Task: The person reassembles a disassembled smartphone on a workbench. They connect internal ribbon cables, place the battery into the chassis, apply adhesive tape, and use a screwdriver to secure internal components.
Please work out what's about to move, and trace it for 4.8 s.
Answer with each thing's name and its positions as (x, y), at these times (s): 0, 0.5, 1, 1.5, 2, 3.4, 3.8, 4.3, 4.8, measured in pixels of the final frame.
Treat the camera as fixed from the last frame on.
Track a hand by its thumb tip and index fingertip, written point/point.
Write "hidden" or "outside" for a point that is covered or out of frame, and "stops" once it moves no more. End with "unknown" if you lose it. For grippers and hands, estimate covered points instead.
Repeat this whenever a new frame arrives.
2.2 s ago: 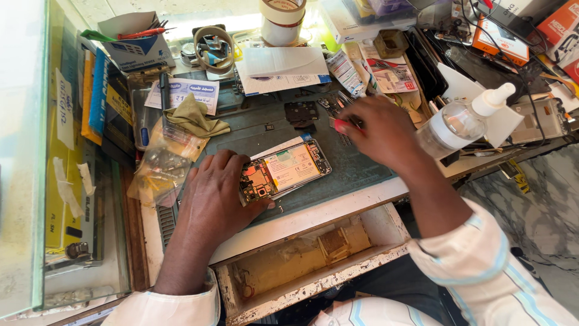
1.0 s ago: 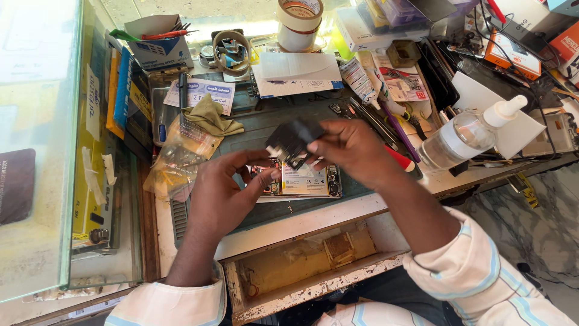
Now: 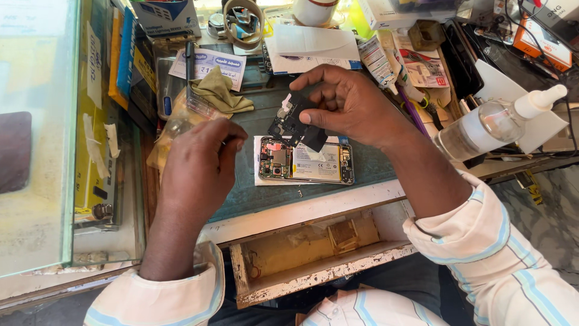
black motherboard cover plate: (295, 122) (289, 141) (281, 157) stops
left hand: (237, 139)/(238, 137) (240, 157)/(240, 155) (250, 174)/(250, 166) (254, 178)/(251, 166) (255, 179)/(252, 167) (257, 180)/(251, 167) (254, 179)/(249, 168) (252, 176)/(263, 158) (252, 173)/(255, 169)
right hand: (305, 120)/(295, 92) (292, 139)/(284, 117) (284, 153)/(273, 133) (276, 161)/(265, 135) (277, 162)/(264, 135) (277, 166)/(269, 136) (277, 167)/(271, 139) stops

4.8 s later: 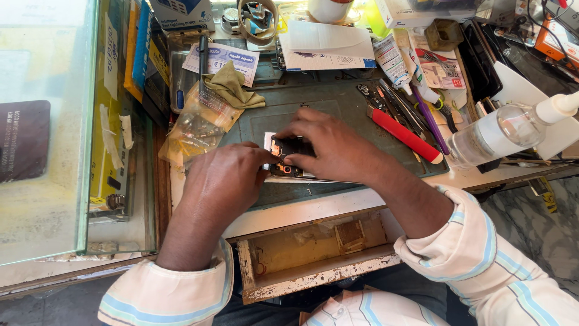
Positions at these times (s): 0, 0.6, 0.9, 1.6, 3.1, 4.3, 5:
black motherboard cover plate: (289, 155) (291, 156) (293, 156) (289, 155) (299, 153) stops
small black loudspeaker module: (365, 91) (365, 91) (365, 91) (365, 91) (365, 91) (366, 95) (346, 105)
left hand: (262, 168)/(265, 164) (274, 183)/(269, 176) (283, 195)/(281, 168) (345, 224)/(293, 160) (322, 200)/(298, 169) (308, 184)/(297, 172) (309, 183)/(297, 170)
right hand: (290, 162)/(283, 136) (322, 152)/(306, 142) (321, 151)/(302, 142) (317, 159)/(296, 140) (391, 138)/(378, 123) (358, 100)/(367, 95) (338, 114)/(327, 102)

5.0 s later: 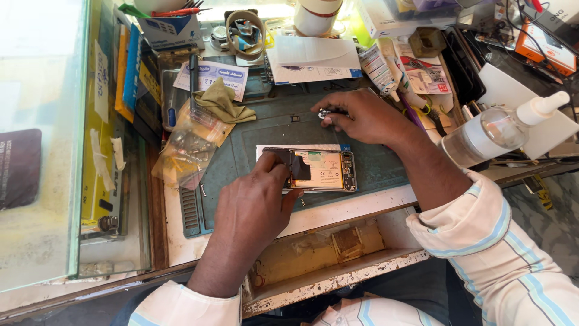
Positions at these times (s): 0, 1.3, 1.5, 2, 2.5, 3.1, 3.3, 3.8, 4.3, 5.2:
black motherboard cover plate: (289, 164) (287, 165) (288, 164) (289, 164) (267, 152) stops
small black loudspeaker module: (331, 112) (337, 110) (341, 111) (370, 136) (363, 147) (366, 144) (366, 142) (356, 162) (347, 168) (345, 168)
left hand: (298, 191)/(286, 178) (296, 194)/(288, 176) (297, 192)/(286, 179) (294, 180)/(280, 180) (304, 179)/(284, 174) (310, 181)/(292, 175) (312, 184)/(290, 175) (335, 185)/(295, 171) (331, 182)/(296, 172) (338, 188)/(296, 165)
right hand: (325, 121)/(314, 110) (335, 113)/(320, 107) (338, 116)/(321, 106) (365, 147)/(366, 135) (367, 153)/(371, 141) (371, 147)/(369, 138) (374, 143)/(371, 133) (364, 174)/(360, 163) (356, 181)/(348, 170) (353, 190)/(345, 176)

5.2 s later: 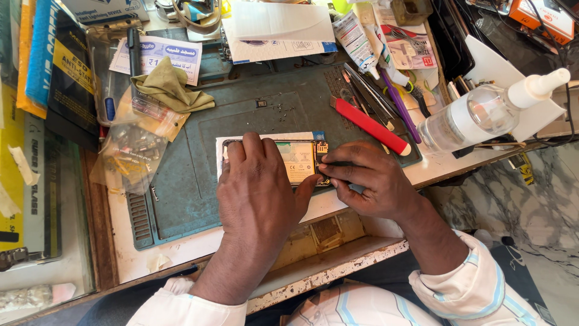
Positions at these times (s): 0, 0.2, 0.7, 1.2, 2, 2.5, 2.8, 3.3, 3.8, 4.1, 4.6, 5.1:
small black loudspeaker module: (323, 161) (322, 160) (321, 161) (322, 161) (361, 171) (359, 170) (354, 166) (357, 164) (341, 152) (326, 158) stops
left hand: (317, 182)/(268, 157) (317, 180)/(268, 159) (317, 178)/(271, 160) (318, 180)/(270, 158) (303, 165)/(270, 164) (303, 165)/(271, 165) (301, 166)/(270, 165) (305, 168)/(270, 168) (307, 171)/(270, 166) (308, 172)/(270, 166) (312, 178)/(270, 159) (321, 182)/(269, 159)
right hand: (334, 182)/(324, 168) (332, 182)/(324, 169) (330, 184)/(325, 169) (329, 181)/(317, 147) (376, 185)/(380, 184) (370, 188)/(376, 188) (363, 190)/(366, 186) (369, 178)/(372, 177) (349, 150)/(342, 126) (330, 156)/(317, 136) (328, 162)/(316, 136) (326, 176)/(314, 136)

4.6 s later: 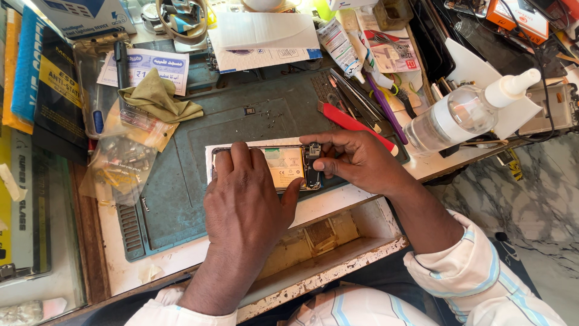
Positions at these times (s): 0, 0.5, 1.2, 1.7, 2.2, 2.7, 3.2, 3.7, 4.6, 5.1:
small black loudspeaker module: (312, 164) (310, 163) (310, 163) (312, 165) (312, 166) (312, 167) (313, 166) (313, 168) (339, 153) (361, 162)
left hand: (300, 184)/(257, 167) (309, 187)/(256, 167) (311, 184)/(256, 168) (311, 186)/(257, 165) (311, 189)/(256, 169) (310, 190)/(258, 164) (311, 191)/(257, 168) (311, 189)/(257, 166) (310, 196)/(259, 165) (311, 197)/(259, 168)
right hand: (316, 167)/(303, 142) (314, 181)/(300, 142) (312, 181)/(306, 138) (311, 170)/(315, 147) (312, 165)/(316, 145) (312, 164)/(317, 147) (312, 163)/(316, 148) (312, 168)/(311, 151) (343, 143)/(335, 130) (365, 153)/(351, 137)

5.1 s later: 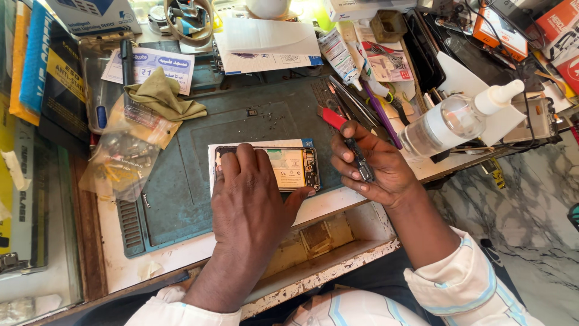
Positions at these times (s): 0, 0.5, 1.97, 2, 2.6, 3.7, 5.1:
small black loudspeaker module: (358, 160) (330, 162) (312, 168) stops
right hand: (362, 152)/(348, 136) (335, 148)/(325, 140) (315, 192)/(306, 151) (315, 192)/(307, 151) (320, 192)/(313, 172) (322, 192)/(314, 171) (318, 187)/(310, 168)

